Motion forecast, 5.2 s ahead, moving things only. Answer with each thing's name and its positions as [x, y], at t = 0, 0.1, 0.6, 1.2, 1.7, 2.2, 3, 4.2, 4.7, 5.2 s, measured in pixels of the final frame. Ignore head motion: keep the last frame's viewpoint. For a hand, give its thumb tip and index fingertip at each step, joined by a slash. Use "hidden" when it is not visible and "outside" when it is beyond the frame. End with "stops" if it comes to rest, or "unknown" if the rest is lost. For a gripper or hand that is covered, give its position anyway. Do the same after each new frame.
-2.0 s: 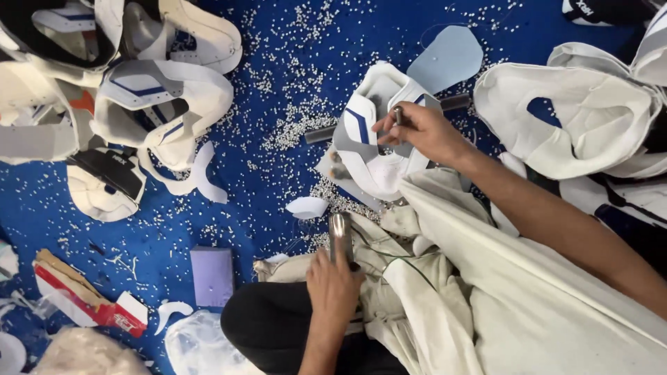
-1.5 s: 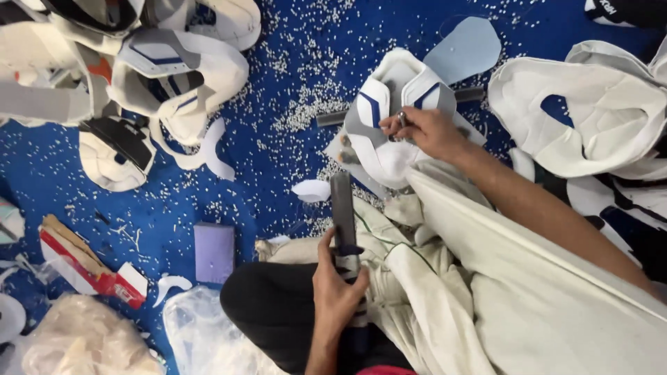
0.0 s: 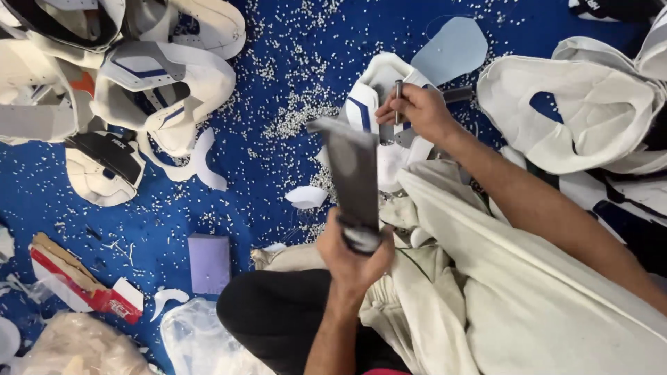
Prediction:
flat metal striking bar with wrapped handle: [354, 193] [344, 254] [341, 251] [365, 204] [319, 304] [325, 198] [310, 224] [351, 195] [357, 178] [306, 302]
small metal hole punch: [398, 103] [398, 109] [399, 101] [394, 112] [395, 96] [381, 106] [372, 115] [371, 116] [371, 117] [377, 82]
left hand: [388, 227]/[359, 225] [384, 222]/[361, 216] [391, 217]/[366, 204] [358, 211]/[347, 204] [390, 233]/[358, 213] [362, 231]/[343, 229] [363, 243]/[331, 236] [358, 207]/[354, 211] [370, 200]/[356, 199] [369, 232]/[329, 223]
right hand: [393, 103]/[389, 107] [393, 112]/[387, 113] [398, 103]/[393, 107] [402, 106]/[389, 107] [398, 96]/[389, 99] [376, 114]/[376, 114] [367, 113]/[365, 117] [375, 116]/[371, 118] [377, 108]/[364, 107] [367, 84]/[369, 84]

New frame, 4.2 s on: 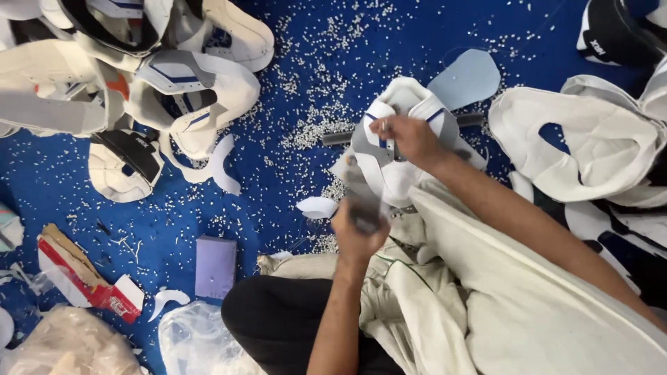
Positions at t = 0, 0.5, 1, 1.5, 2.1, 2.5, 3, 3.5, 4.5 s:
flat metal striking bar with wrapped handle: [362, 203] [369, 186] [317, 301] [344, 276] [354, 275] [354, 275] [354, 275] [354, 275] [340, 256]
small metal hole punch: [385, 128] [385, 128] [392, 96] [460, 80] [607, 105] [501, 115] hidden hidden [388, 132]
white and grey shoe upper with blue stripes: [573, 144] [573, 144] [573, 144] [573, 144] [551, 135] [425, 125] [396, 48] [392, 130] [388, 139]
left hand: [368, 215]/[364, 219] [380, 207]/[367, 207] [381, 235]/[342, 225] [340, 257]/[319, 249] [268, 95]/[262, 88] [396, 168]/[348, 115] [368, 106]/[380, 83] [379, 187]/[403, 170] [358, 283]/[333, 252]
right hand: [388, 128]/[384, 130] [390, 120]/[378, 119] [382, 98]/[384, 97] [456, 86]/[447, 81] [590, 107]/[589, 98] [471, 115]/[467, 96] [419, 64]/[407, 41] [433, 174]/[409, 154] [389, 143]/[385, 143]

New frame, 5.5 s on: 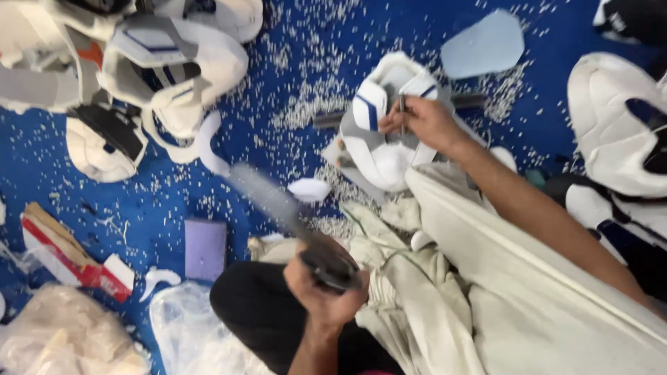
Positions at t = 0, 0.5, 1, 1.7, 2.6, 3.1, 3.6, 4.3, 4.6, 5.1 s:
flat metal striking bar with wrapped handle: [297, 229] [367, 187] [365, 180] [350, 237] [338, 193] [304, 358] [318, 215] [303, 209] [358, 177] [351, 175]
small metal hole punch: [402, 114] [405, 113] [405, 100] [404, 100] [431, 63] [376, 124] [377, 115] [376, 100] [378, 101] [381, 103]
left hand: [366, 266]/[336, 254] [389, 221]/[368, 214] [388, 213]/[367, 209] [392, 217]/[365, 204] [369, 219]/[351, 218] [360, 332]/[321, 298] [362, 249]/[340, 245] [368, 232]/[338, 230] [376, 215]/[358, 206] [374, 209]/[353, 206]
right hand: [394, 117]/[392, 118] [397, 116]/[392, 112] [401, 107]/[396, 110] [400, 100]/[394, 102] [426, 58]/[420, 62] [375, 130]/[368, 131] [375, 106]/[370, 112] [372, 98]/[367, 100] [373, 127]/[365, 125] [377, 118]/[369, 114]

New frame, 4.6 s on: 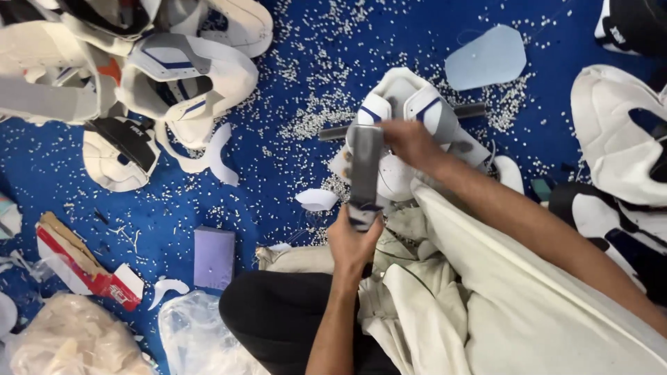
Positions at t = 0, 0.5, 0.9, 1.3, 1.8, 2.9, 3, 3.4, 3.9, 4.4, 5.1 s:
flat metal striking bar with wrapped handle: [365, 179] [357, 177] [362, 170] [279, 324] [337, 260] [356, 255] [356, 255] [356, 255] [353, 246] [350, 239] [335, 204]
small metal hole punch: [385, 108] [388, 110] [386, 101] [384, 94] [445, 69] [427, 186] [447, 163] [438, 151] [426, 136] [416, 122] [399, 134]
black and white shoe upper: [633, 27] [633, 27] [633, 27] [633, 27] [633, 27] [370, 160] [375, 163] [392, 36] [389, 129] stops
left hand: [381, 218]/[363, 208] [379, 212]/[358, 209] [377, 210]/[358, 203] [358, 259]/[317, 231] [331, 266]/[313, 259] [336, 155]/[323, 143] [340, 163]/[330, 151] [363, 67]/[365, 47] [385, 191]/[393, 174] [353, 254]/[335, 218] [367, 274]/[318, 229]
right hand: [380, 132]/[372, 130] [384, 124]/[376, 120] [383, 120]/[373, 114] [377, 93]/[377, 99] [463, 48]/[449, 58] [412, 198]/[407, 188] [422, 177]/[423, 164] [424, 48]/[411, 17] [425, 170]/[408, 152] [406, 124]/[403, 119] [395, 140]/[391, 137]

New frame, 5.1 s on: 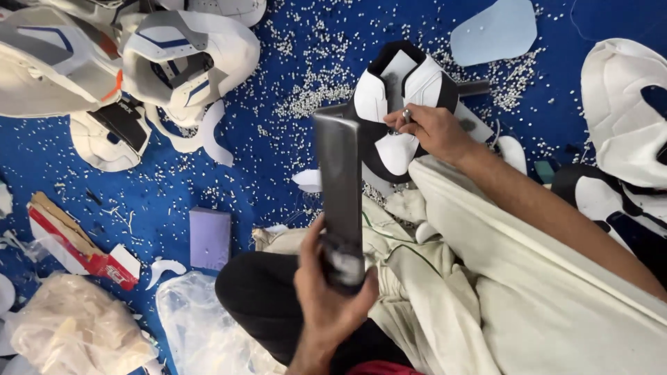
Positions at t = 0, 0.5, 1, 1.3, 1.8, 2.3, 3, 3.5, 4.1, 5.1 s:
flat metal striking bar with wrapped handle: [341, 203] [366, 183] [309, 326] [379, 174] [373, 168] [382, 163] [296, 303] [347, 180] [369, 174] [287, 288]
small metal hole punch: [406, 118] [429, 85] [403, 106] [415, 108] [414, 95] [423, 71] [418, 64] [422, 68] hidden [379, 100]
left hand: [373, 269]/[321, 223] [386, 224]/[365, 213] [387, 278]/[349, 250] [395, 214]/[374, 204] [395, 204]/[376, 192] [398, 202]/[378, 192] [388, 226]/[341, 205] [379, 218]/[360, 215] [383, 217]/[362, 207] [379, 241]/[346, 225]
right hand: [402, 124]/[398, 122] [416, 93]/[412, 102] [403, 114]/[394, 114] [409, 107]/[403, 106] [411, 95]/[402, 94] [416, 72]/[415, 82] [415, 60]/[410, 68] [417, 69]/[416, 66] [385, 131]/[373, 130] [375, 98]/[373, 102]

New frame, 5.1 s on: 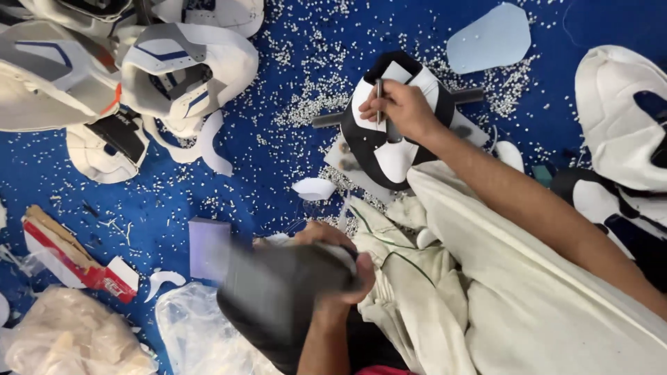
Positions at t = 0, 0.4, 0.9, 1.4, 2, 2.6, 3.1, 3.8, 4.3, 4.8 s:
flat metal striking bar with wrapped handle: [287, 286] [336, 187] [320, 187] [331, 177] [342, 230] [350, 246] stops
small metal hole punch: [378, 101] [383, 93] [387, 80] [391, 64] [445, 50] [510, 70] outside [435, 107] [440, 99] [443, 93]
black and white shoe upper: [396, 120] [396, 120] [396, 120] [396, 120] [396, 120] outside hidden hidden hidden hidden
white and grey shoe upper with blue stripes: hidden hidden hidden hidden hidden outside outside [384, 124] [402, 110] [398, 115]
left hand: [378, 241]/[345, 225] [378, 222]/[351, 216] [369, 218]/[344, 209] [371, 220]/[349, 211] [353, 261]/[326, 255] [267, 51]/[246, 41] [324, 211]/[325, 206] [354, 111]/[352, 98] [383, 171]/[393, 150] [406, 196]/[407, 170]
right hand: [374, 99]/[372, 103] [376, 95]/[374, 100] [380, 80]/[377, 85] [387, 62]/[383, 70] [442, 43]/[432, 55] [517, 56]/[501, 67] outside [405, 131]/[404, 92] [443, 157]/[420, 128] [434, 106]/[426, 101]

